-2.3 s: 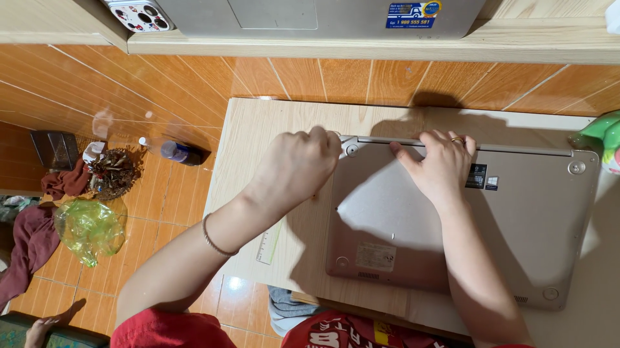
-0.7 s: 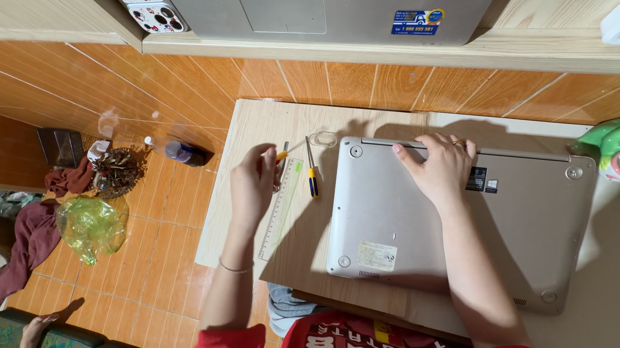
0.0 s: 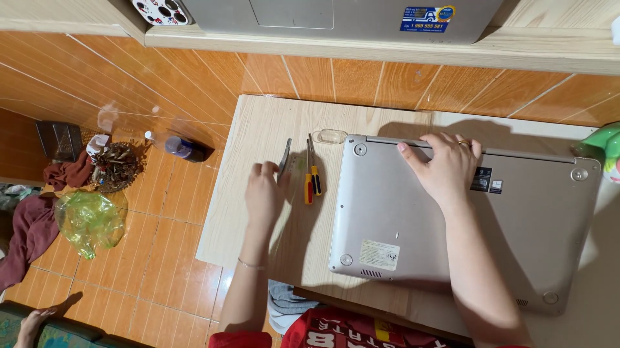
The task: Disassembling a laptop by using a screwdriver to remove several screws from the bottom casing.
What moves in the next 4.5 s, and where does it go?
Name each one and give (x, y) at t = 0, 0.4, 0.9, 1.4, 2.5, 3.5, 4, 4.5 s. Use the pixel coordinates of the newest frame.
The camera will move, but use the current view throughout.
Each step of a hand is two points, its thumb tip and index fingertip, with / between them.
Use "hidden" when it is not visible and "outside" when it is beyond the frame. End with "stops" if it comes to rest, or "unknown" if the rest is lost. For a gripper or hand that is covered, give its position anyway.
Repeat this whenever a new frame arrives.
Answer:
metal tweezers: (284, 159) (283, 155) (275, 162) (304, 168) (333, 152) (302, 135) (274, 163) (275, 173)
left hand: (287, 173)/(275, 172) (275, 165)/(267, 160) (272, 166)/(282, 172) (316, 163)/(317, 159) (339, 155)/(339, 145) (304, 138)/(303, 132) (261, 181)/(277, 164) (321, 196)/(306, 172)

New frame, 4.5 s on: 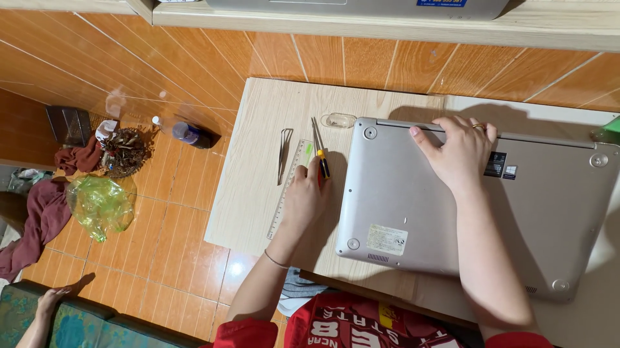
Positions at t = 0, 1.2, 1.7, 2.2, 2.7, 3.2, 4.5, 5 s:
red and yellow screwdriver: (316, 155) (322, 198) (329, 188) (347, 198) (351, 204) (355, 201) (370, 212) (359, 201)
left hand: (328, 181)/(313, 157) (318, 216)/(316, 204) (317, 220)/(328, 201) (341, 203)/(330, 183) (335, 216)/(336, 216) (350, 206)/(330, 212) (345, 212)/(360, 194) (330, 204)/(328, 201)

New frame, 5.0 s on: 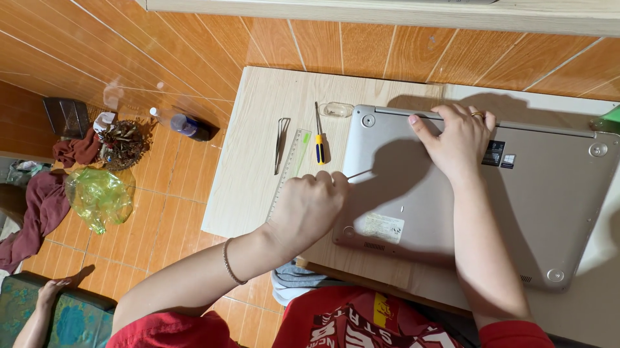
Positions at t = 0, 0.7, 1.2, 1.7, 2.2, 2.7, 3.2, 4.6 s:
red and yellow screwdriver: (349, 178) (354, 174) (367, 164) (369, 161) (370, 157) (366, 160) (342, 167) (309, 175)
upside-down silver laptop: (473, 195) (474, 194) (478, 191) (480, 186) stops
left hand: (326, 193)/(324, 190) (328, 186)/(332, 176) (339, 176)/(343, 167) (351, 179)/(368, 146) (344, 173)/(346, 163) (339, 176)/(350, 154) (346, 163)/(320, 176) (289, 160)/(284, 152)
right hand: (410, 120)/(435, 118) (411, 118)/(435, 117) (417, 111)/(442, 112) (424, 104)/(446, 106) stops

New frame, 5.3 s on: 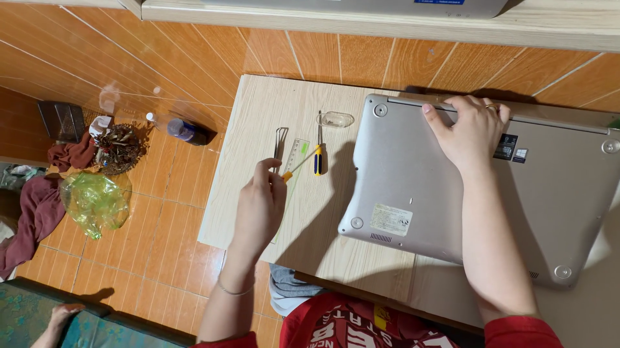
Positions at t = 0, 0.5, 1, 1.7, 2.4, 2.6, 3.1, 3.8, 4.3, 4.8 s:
red and yellow screwdriver: (288, 176) (325, 174) (333, 174) (355, 169) (365, 169) (356, 170) (362, 168) (356, 170) (354, 171) (360, 168)
left hand: (279, 176)/(277, 165) (307, 189)/(319, 173) (314, 189)/(323, 176) (333, 201)/(333, 192) (353, 191)/(369, 164) (345, 187)/(355, 161) (352, 188)/(364, 162) (343, 189)/(360, 164) (342, 189)/(359, 162) (336, 187)/(344, 167)

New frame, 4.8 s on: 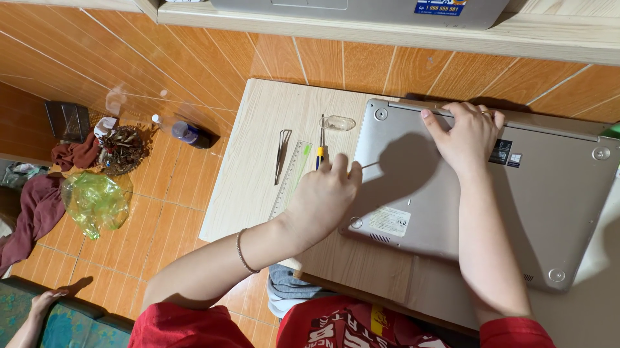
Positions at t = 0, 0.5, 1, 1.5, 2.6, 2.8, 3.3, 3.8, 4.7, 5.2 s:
red and yellow screwdriver: (361, 168) (351, 172) (315, 174) (331, 187) stops
blue and yellow screwdriver: (321, 151) (321, 151) (321, 151) (321, 151) (326, 199) (321, 194) (320, 193) (315, 188) (307, 152) (305, 154)
left hand: (338, 186)/(346, 167) (351, 178)/(331, 183) (319, 174)/(312, 169) (330, 194)/(324, 185) (322, 207)/(322, 193) (318, 201)/(317, 190) (315, 200)/(315, 192) (313, 195)/(313, 186) (302, 153)/(301, 155) (299, 156)/(299, 158)

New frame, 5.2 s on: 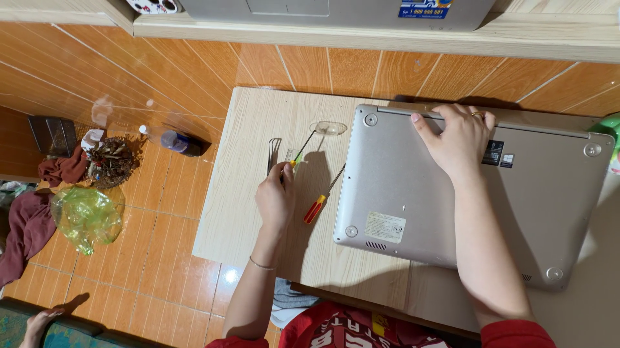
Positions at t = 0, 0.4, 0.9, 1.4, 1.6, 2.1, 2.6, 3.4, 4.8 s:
blue and yellow screwdriver: (294, 162) (294, 182) (297, 194) (302, 200) stops
metal tweezers: (272, 157) (272, 157) (272, 157) (272, 157) (267, 155) (243, 158) (243, 167) (304, 157) (299, 131)
left hand: (288, 164)/(288, 166) (290, 186)/(289, 183) (297, 199)/(292, 190) (275, 174)/(264, 168) (266, 164)/(259, 164) (262, 183)/(257, 154) (255, 164)/(256, 165) (313, 167)/(314, 160) (306, 132)/(303, 128)

